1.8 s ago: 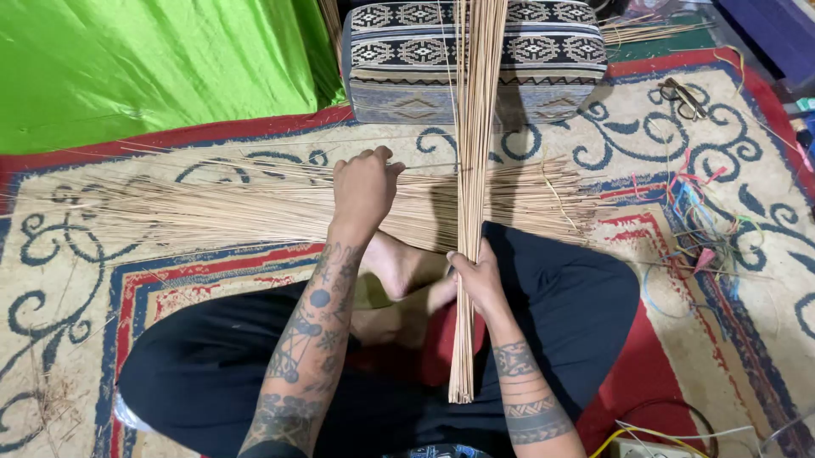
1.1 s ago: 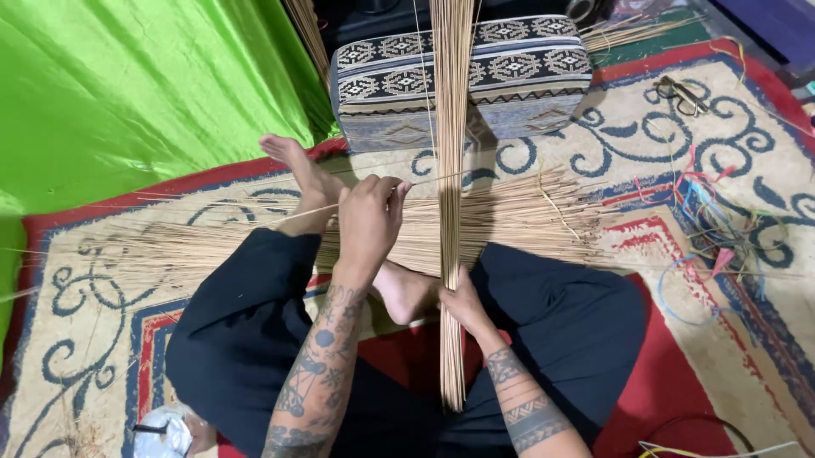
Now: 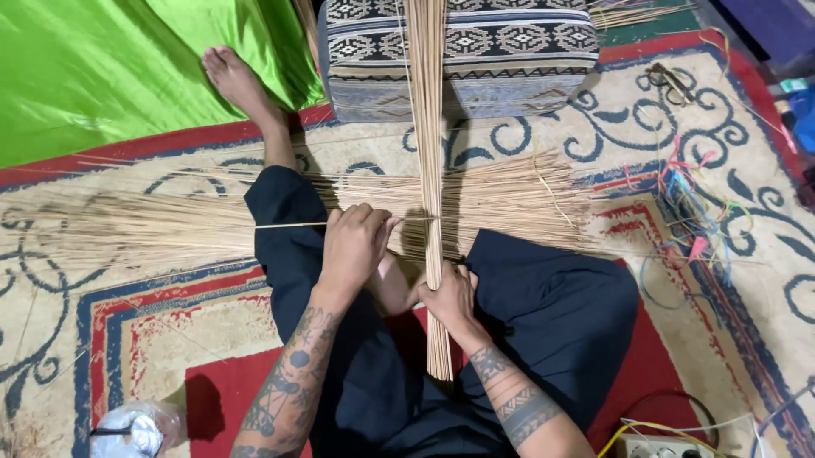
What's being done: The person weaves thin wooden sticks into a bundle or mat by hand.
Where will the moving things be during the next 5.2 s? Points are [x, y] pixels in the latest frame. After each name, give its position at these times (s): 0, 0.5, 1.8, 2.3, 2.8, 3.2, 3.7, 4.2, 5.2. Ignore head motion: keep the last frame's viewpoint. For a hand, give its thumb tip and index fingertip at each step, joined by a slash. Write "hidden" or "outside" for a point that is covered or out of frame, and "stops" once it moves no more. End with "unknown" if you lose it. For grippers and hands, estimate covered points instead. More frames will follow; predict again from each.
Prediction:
narrow bundle of thin wooden sticks: [430, 186] [436, 191] [434, 195] [437, 194] [447, 190] stops
single thin wooden stick: [359, 221] [361, 229] [422, 178] [381, 183] [369, 199] [375, 213] [390, 195] [377, 198] [364, 226]
left hand: [396, 220]/[389, 219] [403, 228]/[396, 228] [443, 273]/[409, 247] [455, 298]/[437, 254] [467, 291]/[424, 254] [428, 233]/[385, 208] [384, 185]/[387, 180] [375, 187]/[382, 188] [374, 223]/[377, 217]
right hand: [424, 286]/[438, 279] [429, 275]/[444, 265] [540, 243]/[525, 241] [532, 248]/[518, 250] [532, 248]/[517, 250] [541, 246]/[525, 249] [535, 233]/[521, 234] [536, 238]/[524, 238] [477, 241]/[477, 234]

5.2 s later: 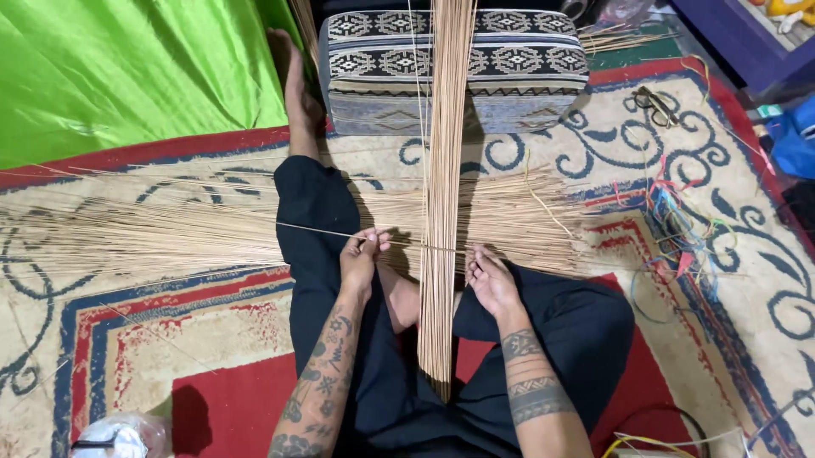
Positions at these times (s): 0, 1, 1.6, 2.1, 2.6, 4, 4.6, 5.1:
single thin wooden stick: [363, 238] [365, 221] [377, 239] [370, 234] [378, 185] [374, 219] [376, 224] [377, 237]
left hand: [374, 235]/[377, 229] [432, 275]/[428, 272] [425, 255]/[412, 240] [413, 237]/[409, 229] [415, 190]/[422, 192] [408, 221]/[414, 226] [421, 225]/[423, 232] [420, 239]/[424, 238]
right hand: [476, 254]/[475, 248] [485, 251]/[485, 248] [480, 247]/[481, 252] [461, 224]/[461, 228] [468, 188]/[467, 193] [470, 223]/[468, 225] [471, 227]/[472, 229] [472, 242]/[468, 238]

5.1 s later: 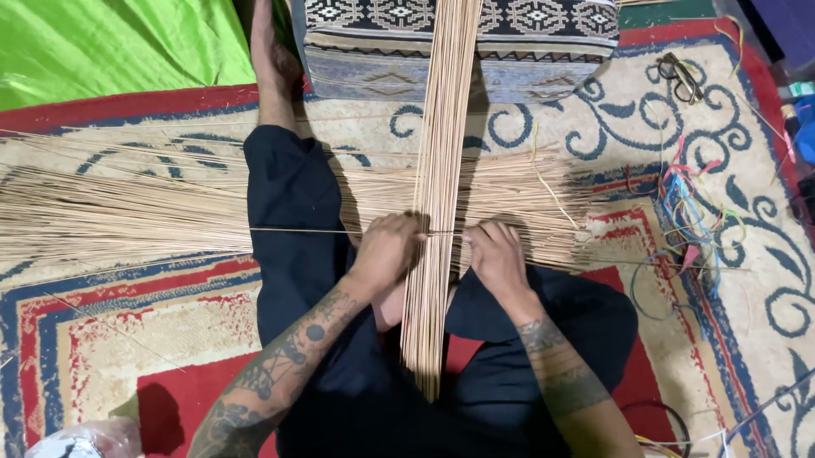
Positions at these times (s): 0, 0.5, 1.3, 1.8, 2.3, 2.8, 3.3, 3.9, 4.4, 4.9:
single thin wooden stick: [363, 233] [364, 178] [360, 239] [362, 187] [352, 263] [354, 229] [352, 218] [357, 229] [348, 204] [376, 205]
left hand: [413, 237]/[417, 235] [408, 177]/[406, 181] [407, 243]/[419, 241] [414, 186]/[402, 200] [408, 271]/[399, 271] [397, 227]/[395, 231] [397, 218]/[398, 222] [440, 244]/[445, 235] [378, 199]/[377, 201] [312, 209]/[315, 200]
right hand: [472, 241]/[466, 236] [471, 187]/[470, 191] [463, 247]/[468, 248] [467, 199]/[467, 205] [452, 285]/[454, 272] [457, 233]/[461, 240] [461, 215]/[467, 226] [463, 244]/[460, 240] [486, 210]/[485, 212] [521, 246]/[512, 246]

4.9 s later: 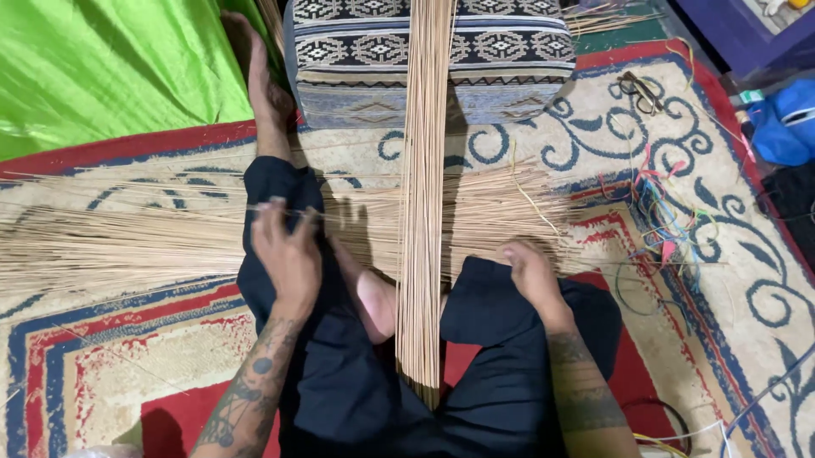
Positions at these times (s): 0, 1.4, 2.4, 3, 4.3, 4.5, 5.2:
single thin wooden stick: [369, 219] [468, 154] [435, 181] hidden hidden hidden hidden
left hand: [309, 222]/[312, 214] [459, 352]/[465, 367] [423, 353]/[421, 352] [421, 284]/[385, 238] [386, 242]/[395, 238] [384, 244]/[391, 241] [392, 252]/[403, 255]
right hand: [506, 249]/[498, 250] [466, 155]/[461, 154] [437, 181]/[438, 176] [411, 261]/[401, 246] [488, 239]/[484, 236] [483, 240]/[473, 238] [464, 248]/[453, 251]

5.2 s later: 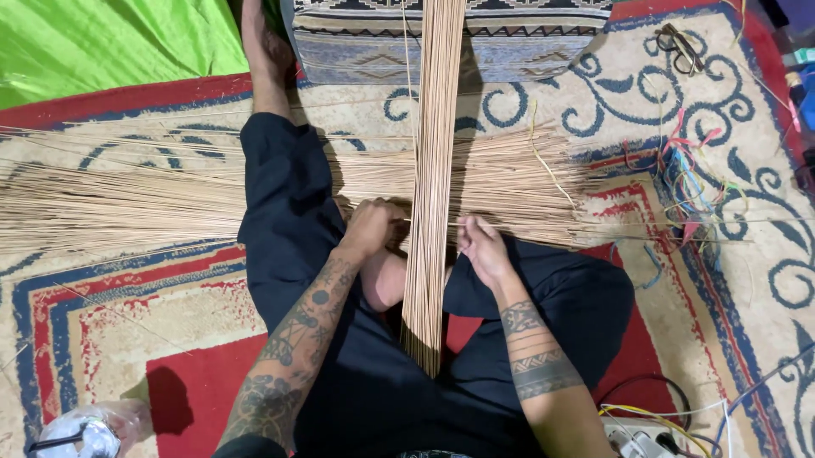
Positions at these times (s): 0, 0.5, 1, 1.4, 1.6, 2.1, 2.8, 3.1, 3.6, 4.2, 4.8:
single thin wooden stick: [401, 220] [616, 193] [462, 205] [411, 222] [409, 190] [418, 190] [421, 221] [427, 230] [450, 236] [423, 245] [416, 235]
left hand: [394, 219]/[405, 222] [375, 198]/[377, 190] [377, 185]/[386, 177] [390, 204]/[406, 198] [303, 168]/[310, 159] [406, 185]/[409, 178] [383, 213]/[380, 206] [377, 220]/[371, 217] [353, 223]/[349, 202] [334, 239]/[332, 222] [402, 232]/[401, 214]
right hand: [470, 216]/[459, 219] [638, 237]/[631, 225] [493, 223]/[481, 214] [474, 238]/[462, 231] [516, 216]/[513, 208] [438, 193]/[431, 186] [415, 217]/[410, 208] [399, 227]/[396, 212] [422, 232]/[417, 219] [406, 243]/[401, 237] [434, 228]/[423, 228]

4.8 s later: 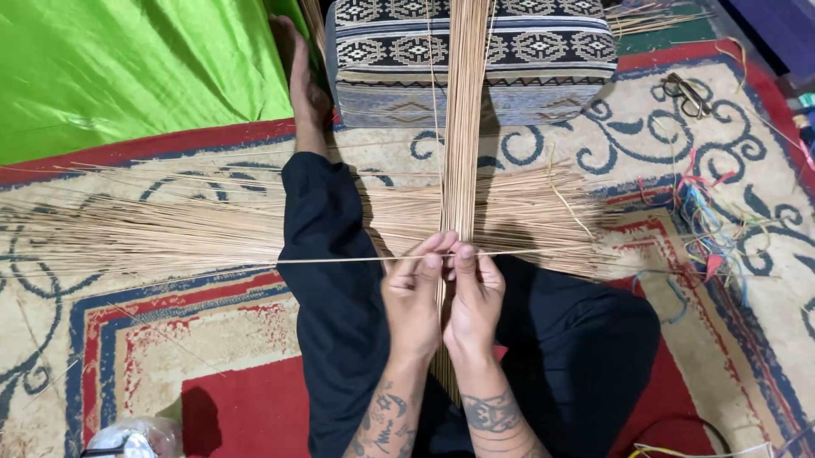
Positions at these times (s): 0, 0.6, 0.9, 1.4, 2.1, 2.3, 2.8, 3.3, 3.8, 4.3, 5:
single thin wooden stick: [448, 256] [431, 245] [429, 248] [432, 245] [424, 248] [431, 247] [421, 243] [419, 244] [409, 239] stops
left hand: [438, 252]/[436, 236] [393, 242]/[391, 240] [373, 240]/[382, 236] [396, 238]/[407, 224] [396, 243]/[392, 243] [426, 244]/[426, 235] [393, 240]/[389, 237] [402, 239]/[404, 230] [374, 236]/[375, 228] [384, 238]/[383, 227] [351, 236]/[352, 229]
right hand: [465, 250]/[454, 251] [483, 245]/[472, 240] [503, 243]/[495, 239] [503, 238]/[487, 231] [496, 239]/[471, 237] [481, 237]/[463, 237] [487, 237]/[466, 232] [479, 239]/[473, 232] [476, 239]/[470, 233] [484, 240]/[479, 235] [487, 241]/[495, 246]

